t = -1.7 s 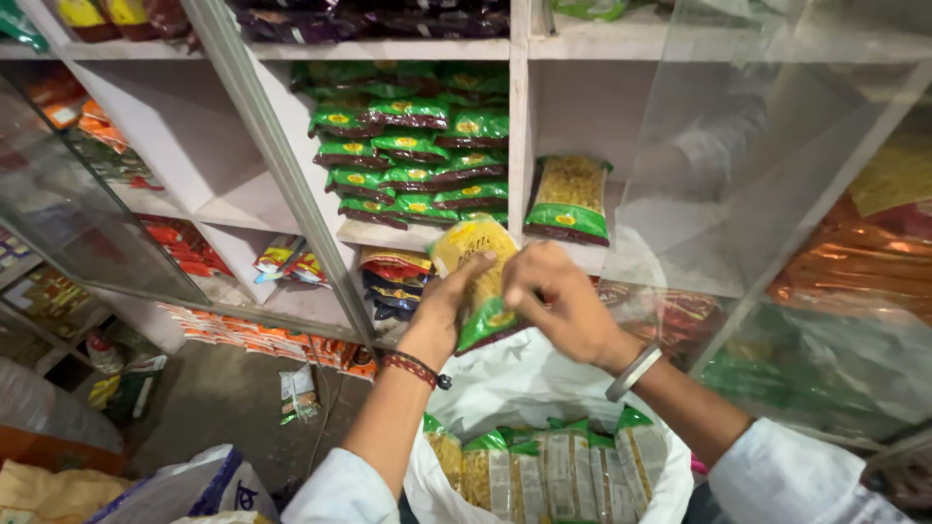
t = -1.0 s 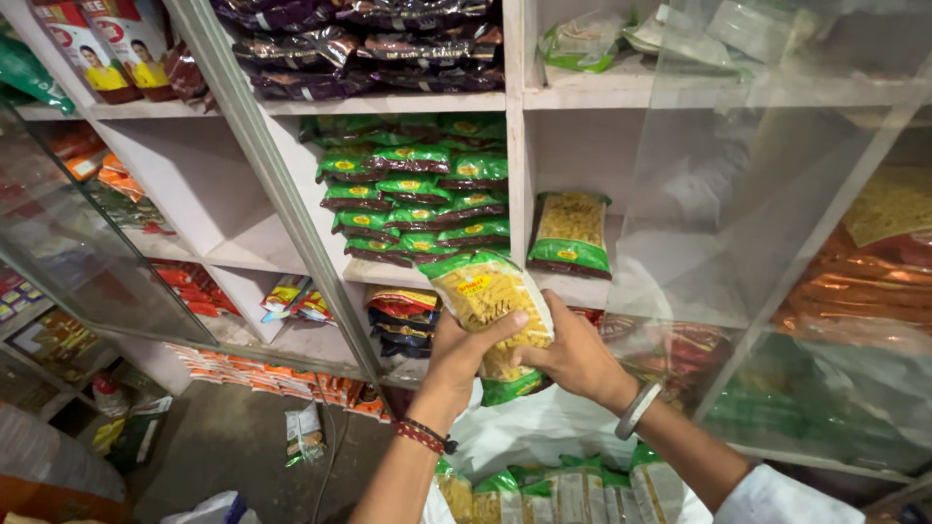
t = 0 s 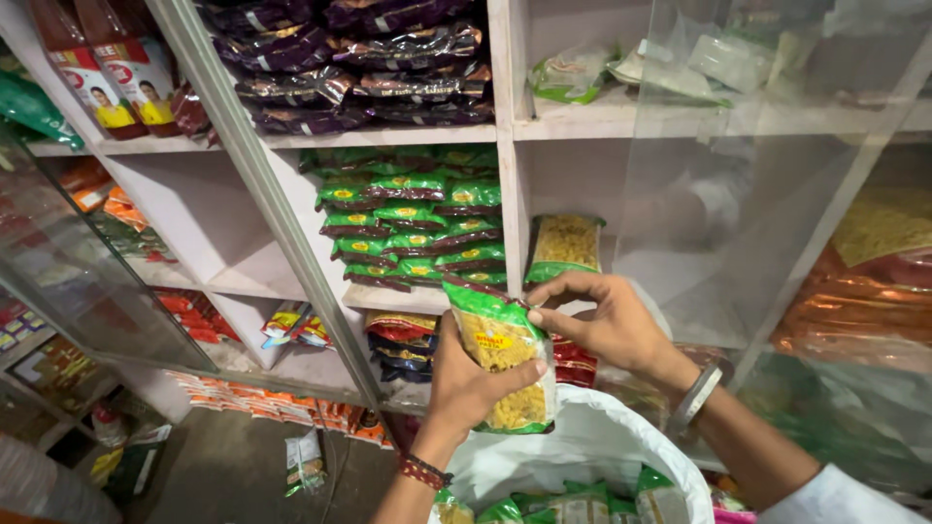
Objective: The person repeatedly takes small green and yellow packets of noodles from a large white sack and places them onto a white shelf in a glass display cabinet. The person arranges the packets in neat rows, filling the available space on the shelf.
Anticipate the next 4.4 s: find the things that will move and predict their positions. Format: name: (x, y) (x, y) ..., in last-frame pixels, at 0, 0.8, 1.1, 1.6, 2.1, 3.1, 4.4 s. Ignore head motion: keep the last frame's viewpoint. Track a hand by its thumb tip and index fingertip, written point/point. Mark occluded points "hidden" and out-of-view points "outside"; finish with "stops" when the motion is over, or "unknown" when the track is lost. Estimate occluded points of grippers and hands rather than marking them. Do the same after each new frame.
green and yellow noodle packet: (502, 357) (483, 310) (507, 307) (488, 311) (510, 320) (526, 323) (527, 293)
left hand: (539, 362)/(491, 307) (506, 349)/(468, 245) (530, 356)/(485, 237) (454, 299)/(449, 282) (494, 283)/(481, 276) (435, 274)/(434, 275) (532, 331)/(520, 292)
right hand: (537, 316)/(530, 305) (560, 269)/(558, 254) (519, 316)/(523, 262) (526, 307)/(514, 298) (483, 310)/(494, 272) (500, 320)/(533, 266) (525, 287)/(527, 261)

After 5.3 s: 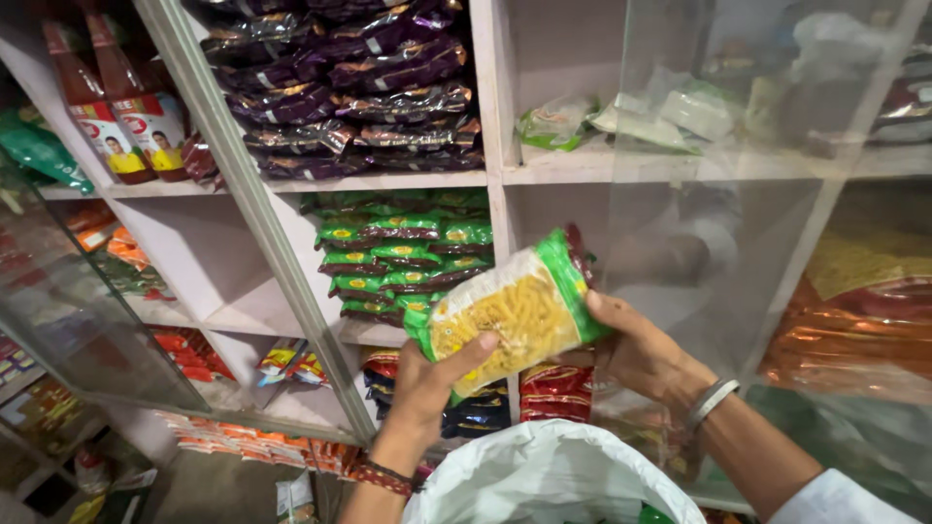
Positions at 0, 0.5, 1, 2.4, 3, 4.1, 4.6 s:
green and yellow noodle packet: (504, 314) (527, 342) (485, 345) (570, 330) (575, 311) (643, 299) (650, 300)
left hand: (490, 343)/(487, 315) (477, 346)/(476, 331) (483, 338)/(470, 308) (557, 355)/(536, 328) (576, 408)/(572, 314) (638, 310)/(660, 292) (659, 325)/(677, 290)
right hand: (589, 291)/(550, 299) (558, 330)/(540, 315) (557, 304)/(538, 287) (579, 356)/(593, 324) (585, 336)/(593, 304) (680, 337)/(664, 326) (684, 335)/(673, 314)

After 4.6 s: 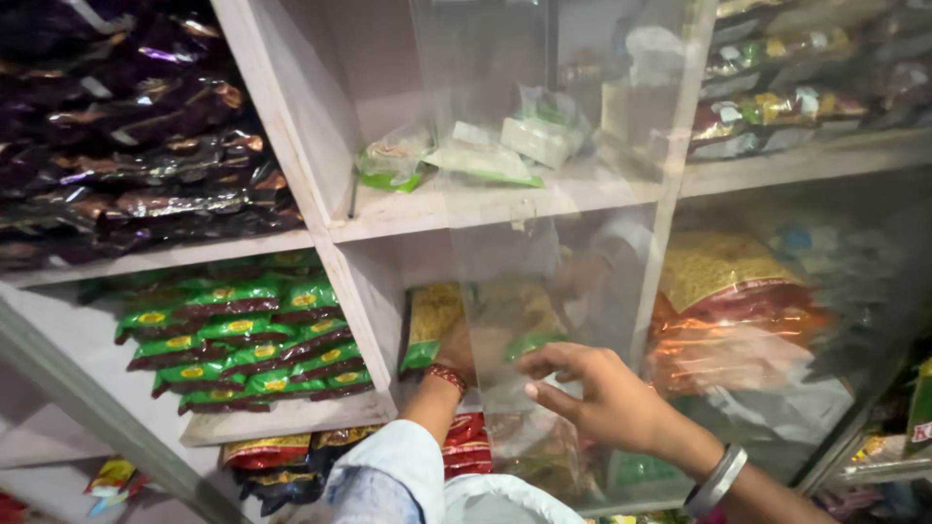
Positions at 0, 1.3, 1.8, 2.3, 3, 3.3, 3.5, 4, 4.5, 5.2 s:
green and yellow noodle packet: hidden outside outside outside (387, 498) (402, 471) (382, 474) (359, 470) (386, 492) (351, 495)
left hand: (528, 358)/(539, 317) (379, 504)/(380, 459) (360, 523)/(364, 482) (344, 510)/(344, 483) (357, 522)/(337, 459) (354, 484)/(346, 474) (332, 479)/(333, 459) (364, 492)/(349, 440) (394, 506)/(384, 459) (271, 487)/(362, 421)
right hand: (531, 391)/(521, 365) outside outside (419, 504)/(419, 493) (452, 464)/(442, 430) (432, 461)/(440, 423) (426, 484)/(428, 432) (460, 454)/(439, 464) (424, 496)/(417, 452) (343, 519)/(360, 393)

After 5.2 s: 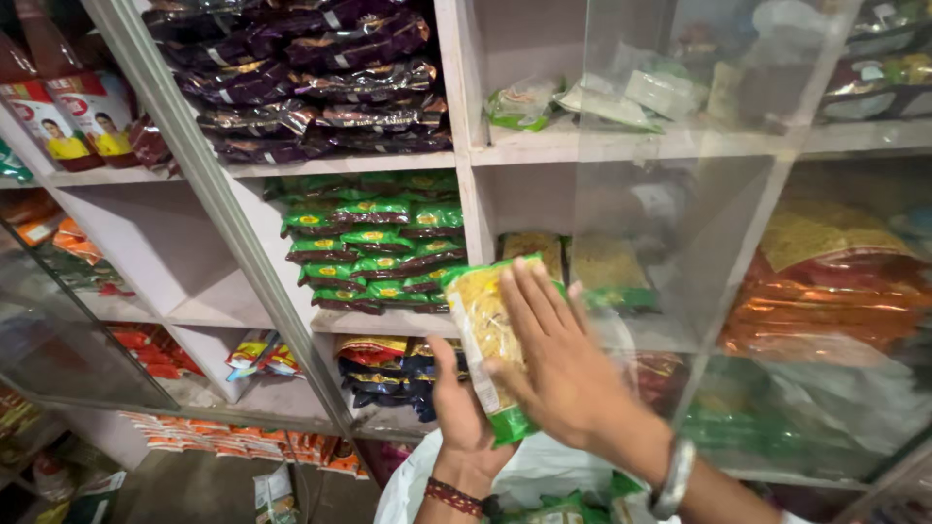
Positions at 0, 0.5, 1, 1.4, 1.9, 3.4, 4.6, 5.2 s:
green and yellow noodle packet: (502, 346) (494, 364) (514, 356) (532, 384) (530, 383) (539, 299) (652, 250) (646, 264)
left hand: (431, 338)/(497, 308) (431, 341)/(489, 304) (492, 368)/(519, 338) (463, 315)/(479, 319) (454, 295)/(467, 299) (528, 335)/(524, 314) (643, 257)/(628, 274) (611, 289)/(615, 272)
right hand: (493, 363)/(515, 274) (488, 328)/(491, 263) (545, 307)/(510, 325) (526, 366)/(532, 329) (532, 355)/(531, 335) (596, 336)/(584, 294) (668, 350)/(650, 320) (632, 316)/(636, 239)

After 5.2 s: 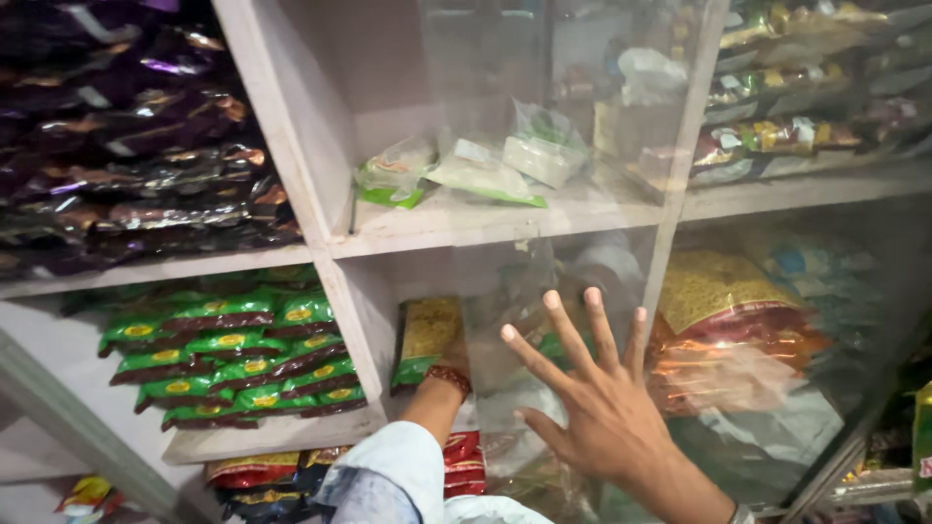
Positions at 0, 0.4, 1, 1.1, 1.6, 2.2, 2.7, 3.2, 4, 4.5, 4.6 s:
left hand: (514, 351)/(517, 330) (422, 392)/(430, 366) outside/(381, 489) outside/(377, 501) outside outside outside/(368, 522) outside/(358, 495) outside/(352, 490) outside/(368, 480) (351, 511)/(348, 470)
right hand: (518, 415)/(506, 332) (510, 414)/(497, 328) outside outside outside outside outside outside/(376, 487) outside/(378, 496) (362, 437)/(363, 446) (352, 472)/(370, 432)

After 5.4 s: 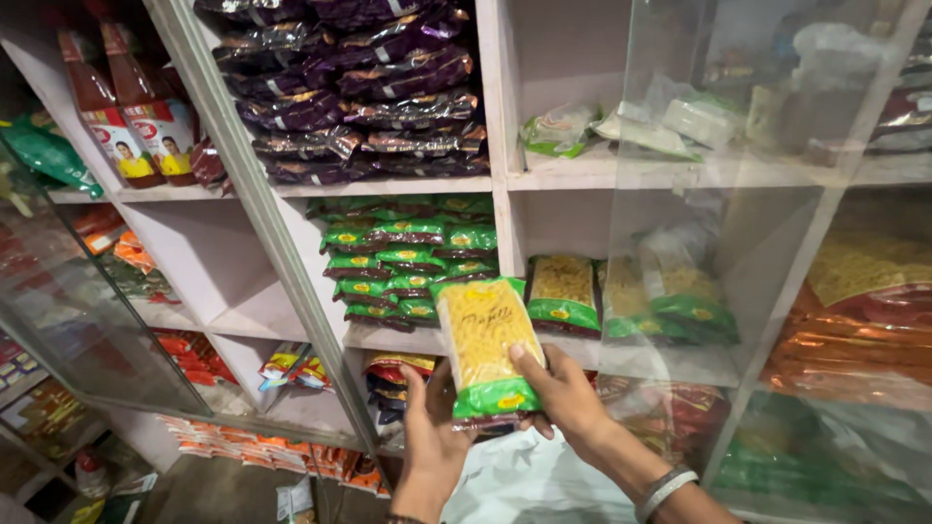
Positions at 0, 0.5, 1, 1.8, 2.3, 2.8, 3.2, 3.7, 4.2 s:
green and yellow noodle packet: (488, 349) (477, 392) (472, 405) (502, 399) (568, 321) (584, 295) (574, 266) (615, 273) (627, 289)
left hand: (411, 363)/(471, 350) (423, 389)/(459, 353) (413, 387)/(460, 349) (462, 366)/(498, 352) (554, 342)/(563, 332) (548, 307)/(578, 327) (557, 266)/(565, 285) (606, 273)/(592, 277) (633, 293)/(605, 292)
right hand: (516, 349)/(505, 368) (437, 407)/(448, 321) (450, 365)/(462, 298) (523, 390)/(510, 392) (598, 327)/(593, 310) (616, 327)/(615, 276) (714, 323)/(716, 295) (737, 301)/(736, 288) (734, 301)/(735, 287)

